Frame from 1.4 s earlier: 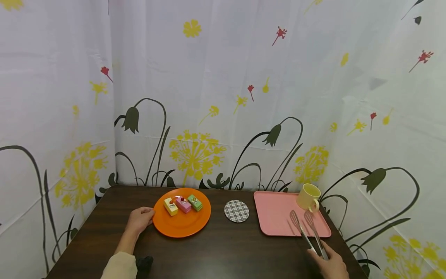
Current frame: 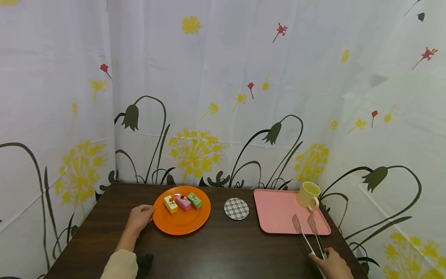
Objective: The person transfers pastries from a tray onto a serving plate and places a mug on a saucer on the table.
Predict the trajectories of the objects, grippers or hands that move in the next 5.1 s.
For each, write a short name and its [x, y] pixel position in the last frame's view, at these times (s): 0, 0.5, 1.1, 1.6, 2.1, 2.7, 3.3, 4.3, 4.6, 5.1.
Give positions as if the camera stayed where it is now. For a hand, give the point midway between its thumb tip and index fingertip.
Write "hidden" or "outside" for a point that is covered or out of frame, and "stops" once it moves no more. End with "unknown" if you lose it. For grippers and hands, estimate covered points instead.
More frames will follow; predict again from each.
left hand: [147, 206] [147, 206] [147, 207] [146, 205] [144, 194] [178, 183] [209, 190] [216, 196] [219, 197] [219, 202]
right hand: [308, 254] [308, 257] [309, 255] [318, 243] [325, 222] [314, 207] [311, 198] [304, 202] [303, 200] [298, 201]

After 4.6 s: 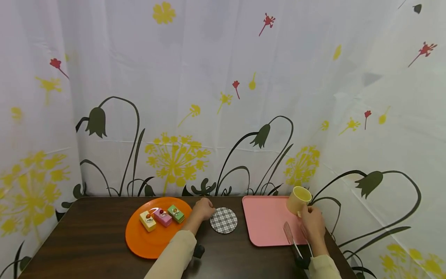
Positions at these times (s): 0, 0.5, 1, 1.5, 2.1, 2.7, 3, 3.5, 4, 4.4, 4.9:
yellow mug: [299, 200] [297, 200] [297, 200] [297, 202] [291, 194] [273, 191] [264, 194] [251, 198] [235, 207] [231, 209] [227, 211]
right hand: [295, 207] [289, 208] [291, 205] [297, 202] [289, 193] [276, 189] [268, 193] [257, 199] [241, 209] [235, 212] [226, 216]

